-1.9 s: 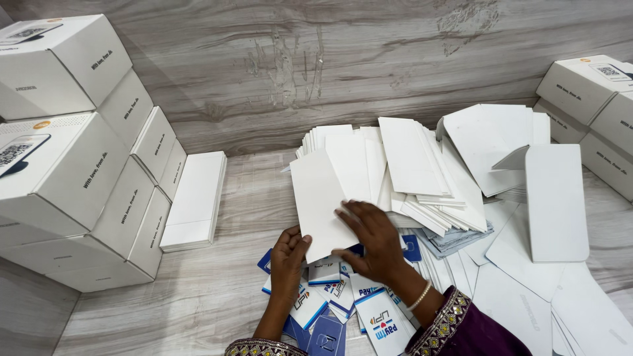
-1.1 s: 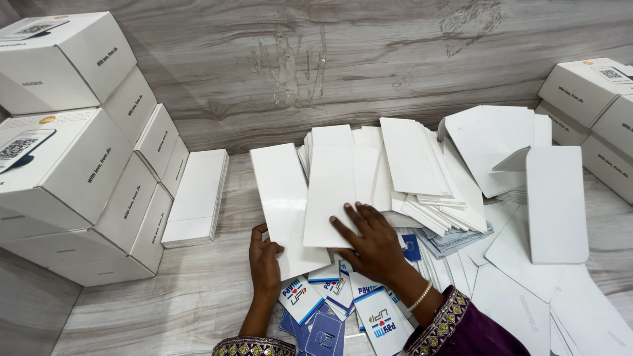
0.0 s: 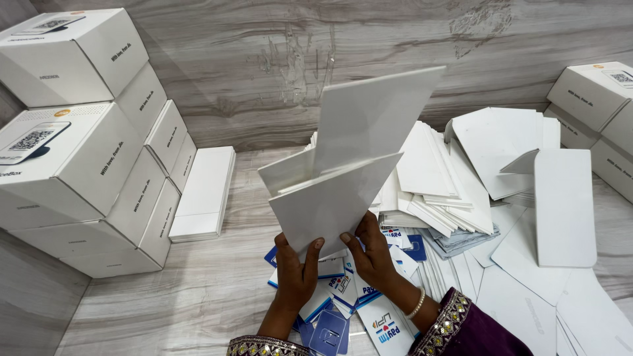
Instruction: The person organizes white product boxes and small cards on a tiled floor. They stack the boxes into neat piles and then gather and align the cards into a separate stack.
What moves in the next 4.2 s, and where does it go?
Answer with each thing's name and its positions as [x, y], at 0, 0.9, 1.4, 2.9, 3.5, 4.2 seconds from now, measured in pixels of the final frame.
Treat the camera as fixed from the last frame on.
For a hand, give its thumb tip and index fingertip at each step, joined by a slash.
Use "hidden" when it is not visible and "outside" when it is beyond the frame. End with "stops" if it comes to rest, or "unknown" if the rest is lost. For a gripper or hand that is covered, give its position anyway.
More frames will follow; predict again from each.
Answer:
first bunch of long white cards: [331, 198] [303, 189] [277, 176] [202, 188] [209, 189] [209, 189]
left hand: [319, 240]/[301, 227] [301, 232]/[270, 198] [288, 230]/[254, 196] [224, 223]/[201, 206] [289, 228]/[286, 215] [330, 202]/[318, 188]
right hand: [344, 234]/[347, 209] [324, 229]/[330, 196] [311, 242]/[318, 193] [234, 201]/[230, 176] [346, 203]/[345, 186] [352, 214]/[363, 188]

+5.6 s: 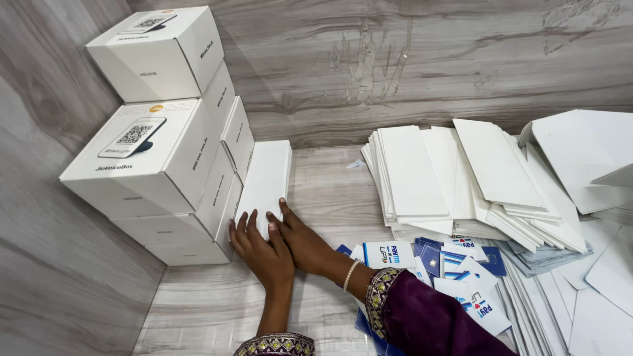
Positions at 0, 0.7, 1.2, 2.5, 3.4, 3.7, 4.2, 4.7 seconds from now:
third bunch of long white cards: [412, 170] [412, 170] [412, 170] [386, 188] [373, 192] [367, 191] [410, 198] [404, 193]
left hand: [270, 222]/[252, 211] [323, 229]/[313, 211] [376, 221]/[370, 204] [373, 226]/[356, 206] [362, 221]/[346, 215] [357, 224]/[340, 214] [389, 237]/[379, 227] [392, 233]/[375, 209]
right hand: [273, 238]/[267, 209] [330, 238]/[324, 217] [416, 228]/[438, 194] [402, 231]/[408, 195] [387, 243]/[394, 204] [386, 241]/[403, 203] [415, 215]/[434, 198] [425, 229]/[424, 209]

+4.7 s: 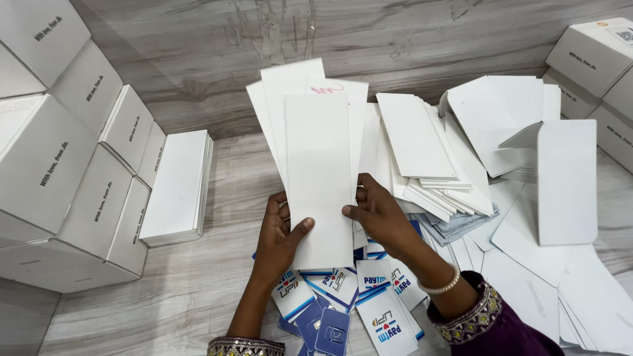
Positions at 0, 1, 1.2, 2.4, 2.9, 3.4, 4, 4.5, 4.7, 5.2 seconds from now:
third bunch of long white cards: [318, 173] [249, 183] [180, 176] [166, 177] [171, 181] stops
fourth bunch of long white cards: hidden [329, 155] [329, 155] [329, 155] [329, 155] [329, 155] [302, 187] [305, 167] [311, 165] [320, 196]
left hand: [311, 218]/[295, 193] [251, 232]/[231, 201] [178, 220]/[148, 199] [214, 235]/[178, 202] [205, 242]/[172, 208] [296, 218]/[285, 196] [276, 203]/[287, 194] [310, 216]/[295, 193] [314, 216]/[303, 197] [320, 218]/[299, 199]
right hand: [344, 209]/[344, 187] [279, 240]/[283, 199] [210, 224]/[216, 193] [205, 226]/[209, 181] [205, 231]/[211, 198] [331, 213]/[343, 170] [319, 246]/[316, 213] [336, 210]/[355, 184] [341, 214]/[349, 187] [338, 222]/[343, 194]

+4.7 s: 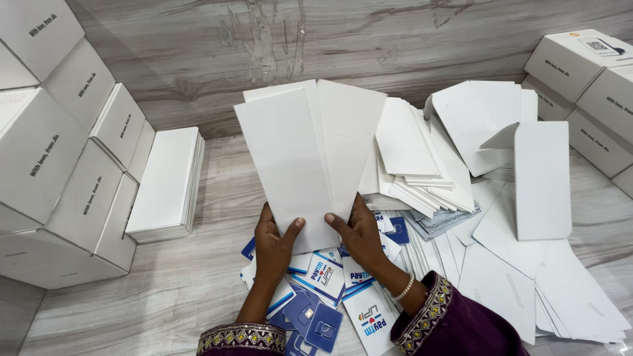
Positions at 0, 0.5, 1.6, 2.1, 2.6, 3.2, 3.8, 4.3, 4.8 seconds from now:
fourth bunch of long white cards: [300, 168] [309, 198] [164, 184] [159, 180] stops
fifth bunch of long white cards: hidden [316, 142] [316, 142] [316, 142] [316, 142] [306, 172] [280, 202] [273, 181] [222, 173]
left hand: [302, 217]/[292, 199] [308, 219]/[288, 201] [173, 225]/[124, 226] [182, 214]/[135, 209] [231, 214]/[220, 193] [252, 214]/[260, 205] [282, 219]/[277, 210] [277, 221]/[260, 202] [226, 211]/[209, 199]
right hand: [328, 216]/[336, 191] [326, 225]/[331, 197] [185, 210]/[204, 184] [181, 191]/[200, 176] [245, 193]/[250, 169] [315, 216]/[307, 199] [309, 233]/[301, 208] [302, 229]/[306, 214] [262, 217]/[257, 201]

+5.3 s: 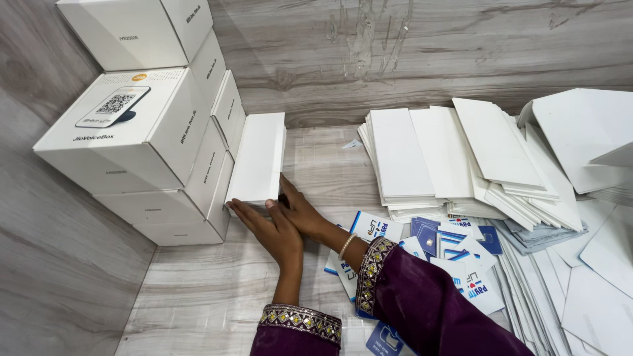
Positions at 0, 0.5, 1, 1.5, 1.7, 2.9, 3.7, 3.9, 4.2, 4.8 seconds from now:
sixth bunch of long white cards: [401, 152] [401, 152] [401, 152] [403, 152] [394, 154] [372, 185] [370, 156] [382, 138] [383, 158] [278, 159]
left hand: [267, 200]/[231, 200] [275, 197]/[238, 199] [348, 198]/[344, 185] [373, 197]/[365, 181] [367, 196]/[361, 183] [368, 204]/[360, 200] [370, 198]/[358, 185] [380, 200]/[366, 185] [379, 209]/[359, 193] [276, 185]/[250, 174]
right hand: [267, 201]/[274, 169] [271, 203]/[284, 171] [402, 203]/[416, 170] [405, 200]/[411, 175] [403, 202]/[400, 182] [391, 216]/[399, 182] [399, 204]/[431, 165] [405, 204]/[424, 172] [387, 223]/[401, 199] [293, 186]/[304, 158]

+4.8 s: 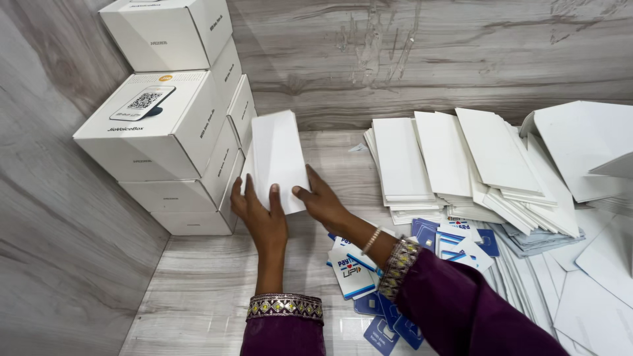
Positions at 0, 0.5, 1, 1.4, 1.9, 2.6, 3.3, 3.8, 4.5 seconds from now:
sixth bunch of long white cards: [279, 163] [260, 162] [262, 157] [268, 160] [268, 160] [268, 160] [268, 160] [268, 160] hidden
seventh bunch of long white cards: [496, 150] [496, 150] [496, 150] [496, 150] [496, 150] [467, 158] [402, 175] [386, 160] [266, 158]
left hand: [276, 187]/[252, 177] [251, 208]/[227, 205] [267, 203]/[239, 204] [286, 201]/[249, 196] [366, 203]/[372, 196] [397, 204]/[409, 199] [401, 217]/[381, 197] [400, 215]/[377, 193] [273, 198]/[240, 191]
right hand: [293, 189]/[304, 164] [269, 189]/[290, 166] [280, 171]/[291, 161] [291, 186]/[300, 173] [462, 184]/[505, 157] [461, 202]/[480, 177] [423, 221]/[429, 194] [409, 229]/[418, 184] [280, 196]/[288, 172]

